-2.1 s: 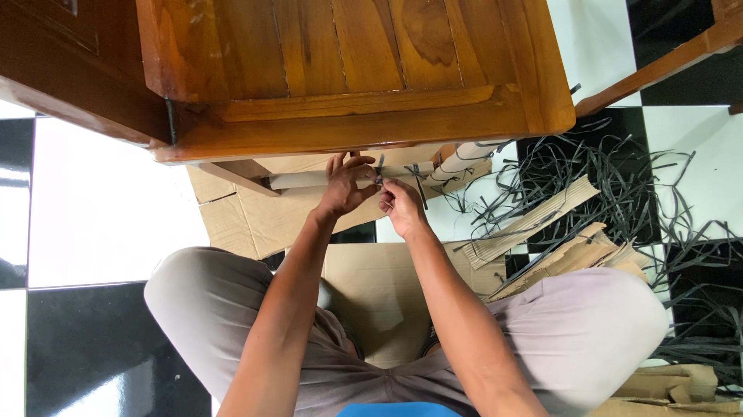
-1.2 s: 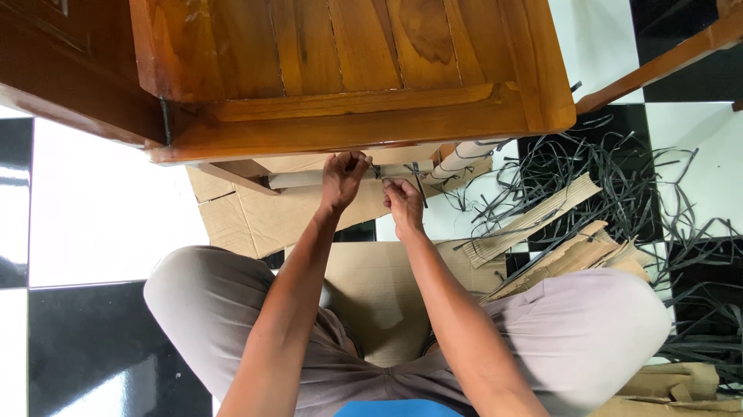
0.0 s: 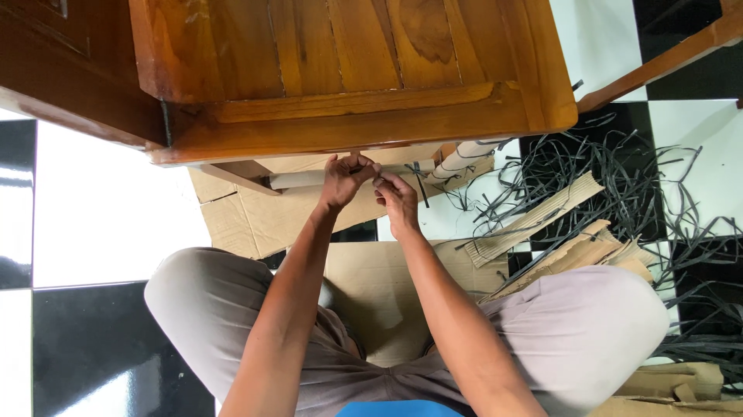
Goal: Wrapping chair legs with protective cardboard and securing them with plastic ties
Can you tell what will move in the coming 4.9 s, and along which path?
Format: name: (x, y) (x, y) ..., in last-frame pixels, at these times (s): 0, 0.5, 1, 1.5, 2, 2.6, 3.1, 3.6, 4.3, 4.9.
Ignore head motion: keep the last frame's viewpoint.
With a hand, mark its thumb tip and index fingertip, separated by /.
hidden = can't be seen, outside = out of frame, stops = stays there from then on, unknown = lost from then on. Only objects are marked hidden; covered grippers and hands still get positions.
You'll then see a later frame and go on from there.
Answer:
left hand: (378, 166)/(373, 172) (374, 174)/(382, 169) (375, 177)/(379, 173) (378, 175)/(379, 172) (377, 173)/(379, 171) (380, 170)/(376, 171) (375, 164)/(372, 166) (373, 163)/(369, 161) (374, 162)/(369, 161) (371, 188)/(374, 149)
right hand: (375, 182)/(376, 175) (381, 176)/(381, 176) (385, 176)/(384, 178) (385, 180)/(384, 175) (381, 179)/(381, 177) (379, 177)/(379, 175) (380, 187)/(382, 186) (378, 198)/(378, 202) (377, 206)/(377, 214) (387, 237)/(386, 238)

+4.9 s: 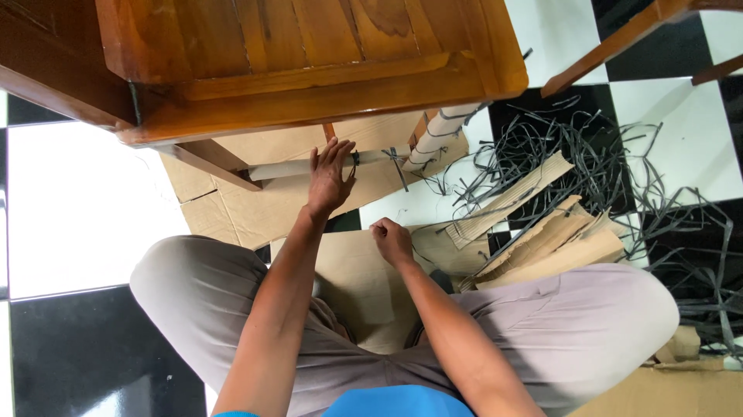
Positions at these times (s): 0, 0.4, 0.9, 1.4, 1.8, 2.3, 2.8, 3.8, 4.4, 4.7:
varnished wooden chair: (306, 51) (306, 51) (306, 51) (306, 51) (306, 51) (306, 51) (306, 51) (306, 51) (326, 22) (349, 12)
black plastic tie: hidden hidden hidden hidden hidden (450, 180) (382, 205) (450, 128) (448, 109) (471, 97)
left hand: (354, 182)/(353, 143) (338, 181)/(342, 142) (372, 216)/(372, 208) (390, 242)/(391, 235) (388, 244)/(389, 238) (385, 243)/(387, 238) (381, 209)/(378, 208) (314, 160)/(310, 148) (322, 167)/(314, 152) (336, 166)/(335, 143)
right hand: (373, 229)/(372, 230) (383, 235)/(383, 236) (393, 233)/(393, 231) (422, 217)/(432, 208) (438, 203)/(452, 193) (447, 192)/(445, 179) (381, 225)/(377, 218) (475, 98)/(465, 102) (477, 54)/(458, 77) (499, 35)/(478, 54)

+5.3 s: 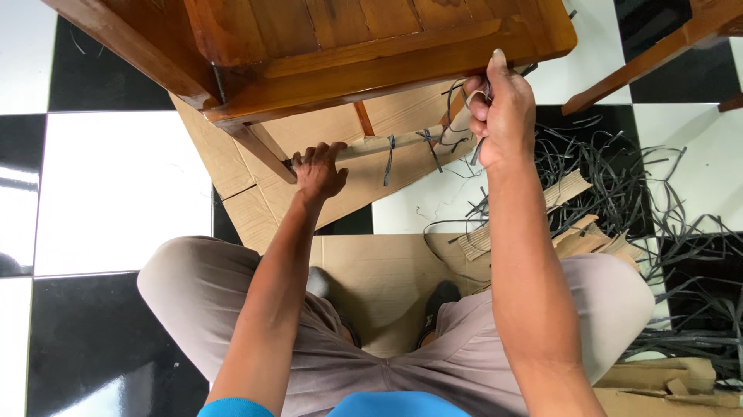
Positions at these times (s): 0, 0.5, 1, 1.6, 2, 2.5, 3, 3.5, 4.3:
varnished wooden chair: (369, 25) (360, 21) (345, 34) stops
black plastic tie: (481, 114) (475, 123) (369, 190) (356, 184) (357, 184) (362, 183) (357, 178) (355, 154) (355, 154)
left hand: (342, 169)/(343, 144) (346, 167)/(340, 148) (348, 169)/(348, 148) (349, 163)/(349, 163) (349, 154)/(342, 160) (336, 153)/(347, 149) (346, 153)/(342, 153) (353, 151)/(350, 155) (354, 161)/(354, 158)
right hand: (501, 56)/(483, 74) (504, 75)/(481, 80) (362, 183)/(363, 182) (358, 181)/(354, 176) (360, 182)/(358, 174) (359, 181)/(357, 171) (359, 193)/(359, 202) (358, 143)/(363, 156) (381, 124)/(360, 145)

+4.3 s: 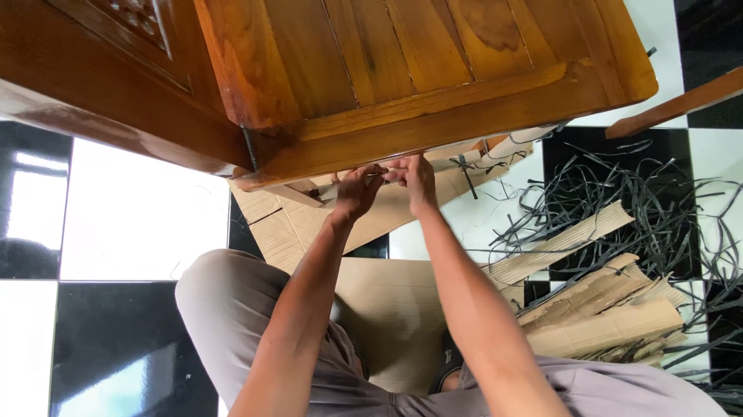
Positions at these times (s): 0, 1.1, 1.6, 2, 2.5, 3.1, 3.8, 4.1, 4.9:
left hand: (382, 179)/(381, 175) (384, 174)/(382, 174) (388, 173)/(383, 175) (392, 178)/(392, 171) (385, 184)/(389, 177) (385, 183)/(388, 176) (383, 172)/(381, 175) (386, 178)/(383, 180) (374, 161)/(367, 168)
right hand: (415, 145)/(390, 164) (381, 191)/(393, 173) (385, 191)/(389, 192) (386, 195)/(387, 188) (389, 192)/(383, 191) (391, 182)/(400, 175) (390, 179)/(386, 184) (392, 176)/(391, 180) (384, 189)/(384, 192)

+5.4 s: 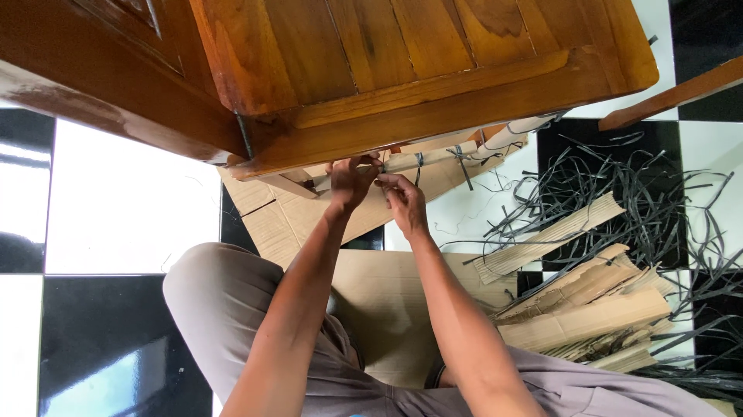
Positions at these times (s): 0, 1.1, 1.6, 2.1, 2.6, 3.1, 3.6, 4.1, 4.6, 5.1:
left hand: (381, 167)/(378, 162) (385, 169)/(382, 165) (380, 168)/(379, 164) (380, 175)/(380, 169) (376, 169)/(376, 166) (376, 167)/(377, 163) (376, 165)/(377, 160) (373, 166)/(366, 141) (428, 228)/(432, 215) (416, 262)/(420, 257)
right hand: (385, 188)/(376, 179) (388, 169)/(387, 167) (385, 175)/(385, 174) (388, 169)/(385, 173) (381, 177)/(384, 174) (383, 187)/(385, 190) (378, 194)/(381, 199) (393, 214)/(395, 216) (455, 232)/(459, 224) (474, 239)/(475, 234)

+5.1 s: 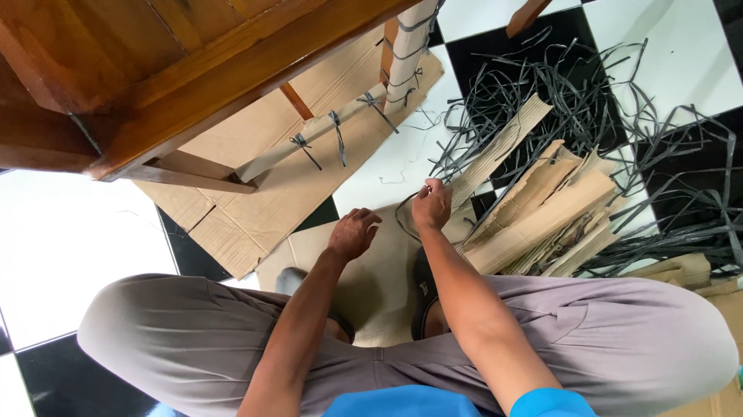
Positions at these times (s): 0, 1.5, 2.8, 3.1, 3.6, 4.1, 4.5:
black plastic tie: (427, 189) (354, 192) (307, 190) (308, 192) (333, 197) (322, 199) (319, 204)
left hand: (375, 229)/(378, 223) (363, 191)/(364, 192) (306, 180)/(302, 177) (299, 178)/(297, 175) (334, 196)/(327, 193) (321, 188)/(317, 187) (315, 185)/(313, 184)
right hand: (425, 189)/(425, 184) (360, 204)/(361, 199) (330, 226)/(332, 224) (326, 227)/(330, 220) (330, 208)/(333, 206) (334, 232)/(334, 230) (340, 264)/(346, 257)

